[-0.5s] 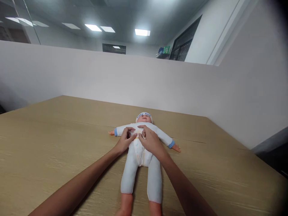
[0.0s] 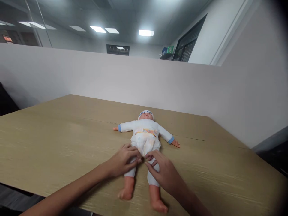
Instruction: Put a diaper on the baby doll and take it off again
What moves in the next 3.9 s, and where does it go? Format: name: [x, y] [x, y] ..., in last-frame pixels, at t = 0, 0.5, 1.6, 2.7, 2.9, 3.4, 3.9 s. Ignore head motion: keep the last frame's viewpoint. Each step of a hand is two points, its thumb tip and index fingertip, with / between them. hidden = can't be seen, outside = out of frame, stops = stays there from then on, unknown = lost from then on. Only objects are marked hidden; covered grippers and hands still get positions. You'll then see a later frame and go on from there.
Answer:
left hand: [141, 160]/[139, 161] [144, 154]/[136, 155] [141, 152]/[134, 144] [142, 148]/[139, 148] [142, 148]/[139, 147] [142, 149]/[140, 149] [139, 144]/[138, 149]
right hand: [150, 160]/[146, 157] [147, 156]/[148, 157] [146, 159]/[147, 156] [150, 155]/[154, 153] [152, 153]/[157, 151] [148, 156]/[150, 158] [151, 152]/[153, 154]

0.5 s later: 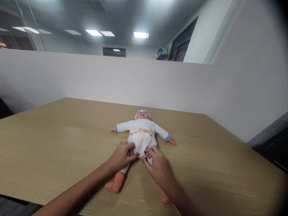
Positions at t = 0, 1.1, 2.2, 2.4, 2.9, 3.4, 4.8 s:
baby doll in white outfit: [142, 132] [142, 132] [142, 132] [142, 132] [142, 132] [142, 132] [146, 145]
white disposable diaper: [142, 142] [141, 142] [141, 144] [141, 145] [141, 145] [142, 146] [151, 162]
left hand: [140, 154]/[132, 155] [137, 151]/[130, 144] [137, 147]/[135, 147] [137, 147]/[136, 147] [137, 148]/[136, 148] [134, 143]/[134, 148] [128, 143]/[121, 145]
right hand: [143, 155]/[144, 156] [143, 158]/[144, 155] [146, 154]/[150, 151] [148, 151]/[154, 150] [144, 155]/[146, 157] [147, 151]/[149, 153] [160, 141]/[159, 140]

